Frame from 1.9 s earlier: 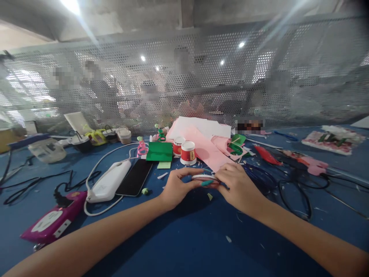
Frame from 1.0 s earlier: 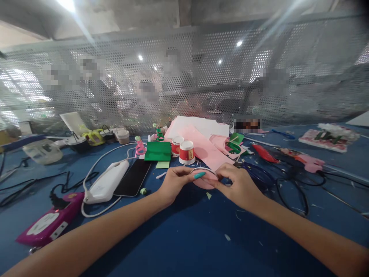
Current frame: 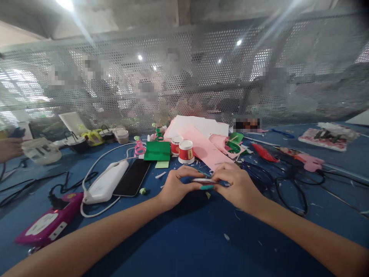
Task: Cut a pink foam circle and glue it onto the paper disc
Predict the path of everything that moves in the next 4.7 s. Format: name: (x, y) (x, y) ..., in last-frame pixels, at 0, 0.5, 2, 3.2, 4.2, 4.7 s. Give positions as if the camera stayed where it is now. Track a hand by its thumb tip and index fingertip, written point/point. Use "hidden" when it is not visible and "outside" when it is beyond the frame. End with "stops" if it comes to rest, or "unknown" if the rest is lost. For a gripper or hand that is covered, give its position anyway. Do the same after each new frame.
pink foam-covered paper disc: (205, 182) (204, 177) (202, 178) (203, 175) (194, 165) (195, 166)
left hand: (205, 185)/(204, 177) (199, 177)/(198, 173) (201, 177)/(201, 174) (202, 175)/(202, 171) (194, 165)/(193, 165) (195, 166)/(195, 165)
right hand: (210, 182)/(213, 187) (209, 179)/(213, 183) (208, 182)/(213, 184) (207, 183)/(211, 190) (208, 180)/(207, 174) (214, 168)/(210, 168)

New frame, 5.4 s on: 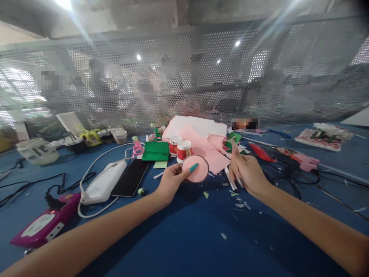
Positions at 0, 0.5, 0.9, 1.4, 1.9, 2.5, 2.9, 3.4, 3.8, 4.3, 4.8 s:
pink foam-covered paper disc: (195, 168) (193, 166) (195, 168) (202, 177) (204, 178) (204, 178) (204, 178) (205, 179) (204, 179) (203, 175) (201, 174)
left hand: (194, 169)/(193, 167) (192, 168)/(190, 166) (195, 171)/(193, 166) (198, 177)/(196, 161) (196, 181)/(199, 167) (198, 183)/(201, 170) (199, 184)/(202, 170) (199, 185)/(201, 171) (199, 185)/(199, 169) (198, 179)/(196, 167) (198, 173)/(193, 174)
right hand: (231, 149)/(237, 172) (217, 162)/(223, 176) (219, 160)/(212, 152) (203, 184)/(207, 190) (208, 182)/(210, 186) (212, 182)/(212, 187) (213, 182)/(213, 187) (211, 182)/(211, 188) (210, 182)/(212, 188) (204, 183)/(214, 188) (220, 160)/(207, 184)

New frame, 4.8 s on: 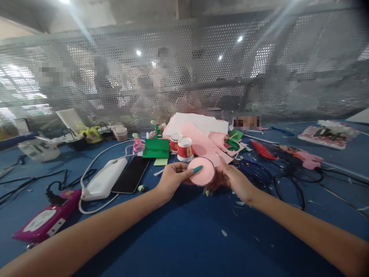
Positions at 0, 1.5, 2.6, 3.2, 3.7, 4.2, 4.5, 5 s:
pink foam-covered paper disc: (201, 172) (202, 180) (202, 182) (203, 182) (203, 176) (205, 178) (205, 179) (203, 173)
left hand: (198, 170)/(193, 171) (196, 175)/(199, 166) (195, 173)/(200, 169) (195, 173)/(201, 167) (200, 177)/(202, 172) (198, 180)/(204, 175) (198, 179)/(204, 175) (199, 171)/(197, 154)
right hand: (221, 157)/(208, 182) (200, 188)/(197, 184) (200, 189)/(201, 188) (200, 186)/(204, 189) (206, 181)/(211, 186) (206, 182)/(206, 185) (206, 183)/(206, 186) (204, 175)/(219, 182)

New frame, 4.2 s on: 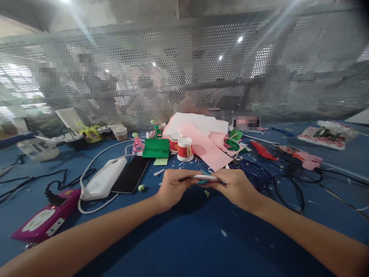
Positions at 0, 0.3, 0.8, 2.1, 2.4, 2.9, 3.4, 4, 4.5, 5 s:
pink foam-covered paper disc: (205, 178) (205, 179) (203, 173) (199, 181) (197, 179) (192, 184) (197, 171) (190, 161) (188, 161) (186, 162)
left hand: (198, 180)/(204, 175) (197, 179)/(204, 175) (199, 171)/(197, 154) (203, 178)/(200, 176) (200, 176)/(198, 175) (194, 165)/(188, 174) (208, 191)/(197, 152) (195, 169)/(193, 154) (191, 162)/(190, 153) (190, 161)/(191, 154)
right hand: (206, 183)/(206, 185) (206, 183)/(205, 186) (204, 176)/(219, 182) (201, 186)/(205, 189) (198, 185)/(207, 189) (197, 187)/(206, 191) (203, 173)/(213, 182) (226, 165)/(238, 156) (240, 147)/(253, 142) (255, 152)/(270, 145)

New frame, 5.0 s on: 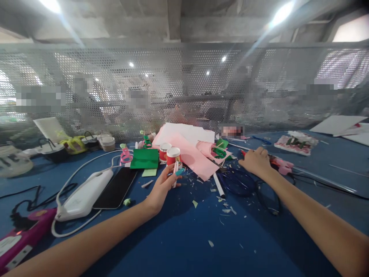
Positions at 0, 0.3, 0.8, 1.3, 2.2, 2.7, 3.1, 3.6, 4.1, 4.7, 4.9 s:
red utility knife: hidden hidden (243, 147) (233, 152) (203, 169) (205, 163) (202, 163) (202, 163) (203, 173) (204, 168) (201, 169)
left hand: (179, 172)/(180, 165) (180, 174)/(179, 163) (180, 174)/(179, 164) (180, 173)/(180, 164) (181, 174)/(179, 165) (182, 175)/(179, 165) (183, 178)/(176, 160) (181, 178)/(180, 164) (183, 191)/(176, 160) (181, 186)/(173, 163) (179, 186)/(173, 163)
right hand: (240, 161)/(252, 154) (241, 160)/(251, 156) (243, 150)/(252, 149) unknown

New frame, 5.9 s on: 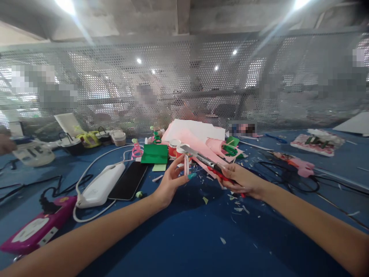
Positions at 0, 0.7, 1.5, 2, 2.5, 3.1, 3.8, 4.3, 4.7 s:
pink foam-covered paper disc: (187, 165) (188, 167) (189, 169) (191, 172) (191, 173) (191, 173) (189, 171) (189, 170) (191, 173)
left hand: (191, 177)/(187, 156) (191, 177)/(188, 156) (193, 181)/(190, 160) (194, 185)/(195, 162) (194, 185)/(195, 164) (195, 186)/(197, 166) (192, 180)/(194, 163) (194, 181)/(194, 159) (196, 182)/(191, 155)
right hand: (219, 168)/(221, 185) (217, 168)/(217, 182) (217, 171)/(221, 186) (216, 173)/(220, 187) (215, 174)/(220, 187) (215, 174)/(223, 188) (215, 173)/(217, 186) (213, 177)/(209, 178) (214, 175)/(212, 171)

